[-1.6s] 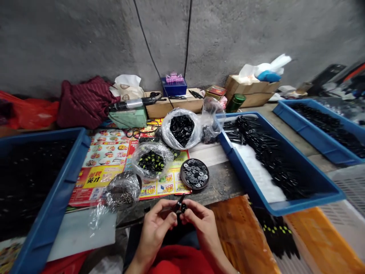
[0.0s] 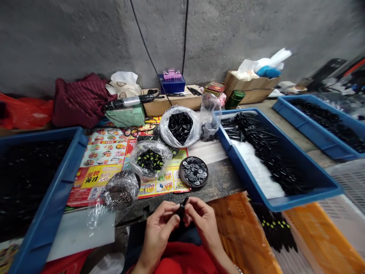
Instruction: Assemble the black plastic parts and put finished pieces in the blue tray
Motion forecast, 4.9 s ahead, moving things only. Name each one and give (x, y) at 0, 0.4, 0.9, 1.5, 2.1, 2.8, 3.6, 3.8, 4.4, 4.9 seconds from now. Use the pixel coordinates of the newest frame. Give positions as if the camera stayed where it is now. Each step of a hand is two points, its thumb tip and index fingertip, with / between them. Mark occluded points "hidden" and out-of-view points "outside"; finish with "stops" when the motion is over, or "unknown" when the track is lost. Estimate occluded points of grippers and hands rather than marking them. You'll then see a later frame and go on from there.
black plastic clip with yellow-green dot: (182, 209) (181, 207) (181, 209) (184, 209) (186, 210) (185, 212) (186, 211) (188, 213) (186, 211) (192, 209)
left hand: (181, 216)/(181, 212) (179, 214)/(180, 210) (181, 215)/(180, 210) (184, 215)/(183, 210) (184, 216)/(183, 212) (182, 220)/(185, 219) (185, 219)/(186, 218) (187, 221)/(188, 220) (187, 216)/(184, 212) (182, 220)/(184, 216)
right hand: (185, 204)/(185, 211) (181, 212)/(183, 205) (184, 207)/(182, 209) (188, 204)/(185, 200) (185, 209)/(181, 206) (187, 213)/(188, 210) (188, 211)/(192, 221) (188, 215)/(196, 226) (186, 215)/(186, 211) (188, 215)/(188, 207)

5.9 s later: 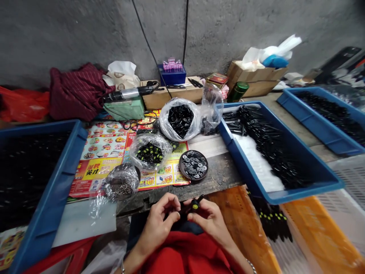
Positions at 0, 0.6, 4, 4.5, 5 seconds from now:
left hand: (179, 214)/(177, 209) (191, 225)/(179, 214) unknown
right hand: (188, 215)/(185, 205) (196, 209)/(189, 202) (303, 154)/(291, 149) (242, 127)/(236, 127) (225, 181)/(219, 182)

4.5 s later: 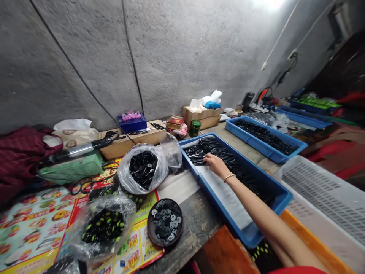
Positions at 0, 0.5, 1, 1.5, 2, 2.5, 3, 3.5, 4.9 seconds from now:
long black plastic clip arm: hidden (196, 248) outside outside outside outside outside outside hidden
right hand: (207, 162)/(203, 163) (199, 249)/(194, 251) outside outside outside outside outside outside unknown

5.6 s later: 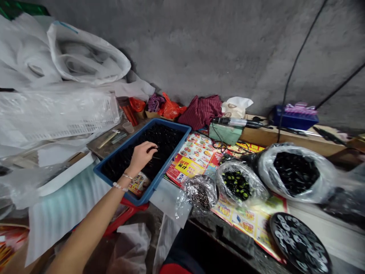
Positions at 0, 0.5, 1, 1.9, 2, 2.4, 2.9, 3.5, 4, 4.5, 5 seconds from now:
long black plastic clip arm: hidden (242, 239) (263, 263) outside outside outside outside outside outside hidden hidden
left hand: (157, 149)/(159, 149) (233, 229)/(229, 225) (252, 249)/(252, 248) outside outside outside outside/(266, 266) outside outside (277, 258)/(278, 257) (305, 173)/(311, 171)

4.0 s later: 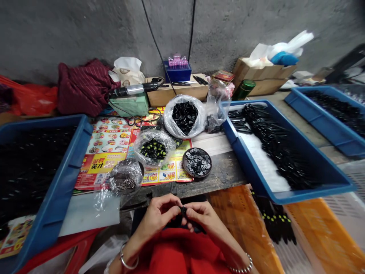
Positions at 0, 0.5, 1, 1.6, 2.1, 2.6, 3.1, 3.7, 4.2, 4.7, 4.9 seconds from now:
long black plastic clip arm: (190, 219) (186, 210) (191, 212) (195, 208) (192, 206) (191, 204) (191, 207) (187, 210) (186, 216) (192, 197) (196, 155)
short black plastic lever: hidden hidden hidden (194, 149) (185, 196) (188, 199) (189, 204) (184, 207) (180, 212) (187, 192) hidden
left hand: (182, 209)/(182, 210) (178, 195)/(181, 192) (188, 121)/(191, 118) (195, 152)/(198, 147) (187, 192)/(184, 188) (191, 199)/(188, 196) (188, 205)/(189, 202) (182, 214)/(192, 211) (185, 221)/(192, 216) (180, 203)/(187, 187) (175, 200)/(181, 190)
right hand: (186, 211)/(178, 216) (186, 205)/(181, 214) (192, 208)/(185, 215) (198, 205)/(190, 213) (194, 205)/(186, 208) (193, 205)/(185, 209) (193, 206)/(186, 215) (190, 209)/(185, 220) (188, 214)/(190, 230) (195, 196)/(193, 206) (200, 156)/(196, 159)

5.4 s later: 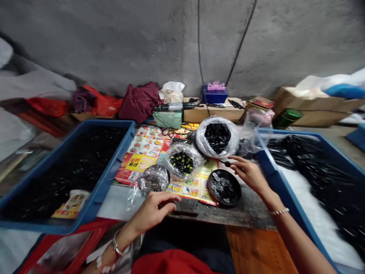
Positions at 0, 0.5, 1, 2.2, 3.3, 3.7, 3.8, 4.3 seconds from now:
long black plastic clip arm: (228, 164) (216, 172) (197, 171) hidden (191, 221) (191, 221) (191, 221) (193, 215)
small metal pin: hidden hidden hidden hidden hidden hidden (155, 183) (184, 210)
left hand: (173, 205)/(181, 202) (160, 176)/(163, 171) (182, 143)/(181, 144) (159, 174)/(161, 176) (155, 186)/(158, 181) (155, 184)/(157, 185) (155, 184)/(157, 185) (178, 207)/(179, 209)
right hand: (231, 166)/(227, 169) (218, 174)/(213, 175) (201, 172)/(197, 177) unknown

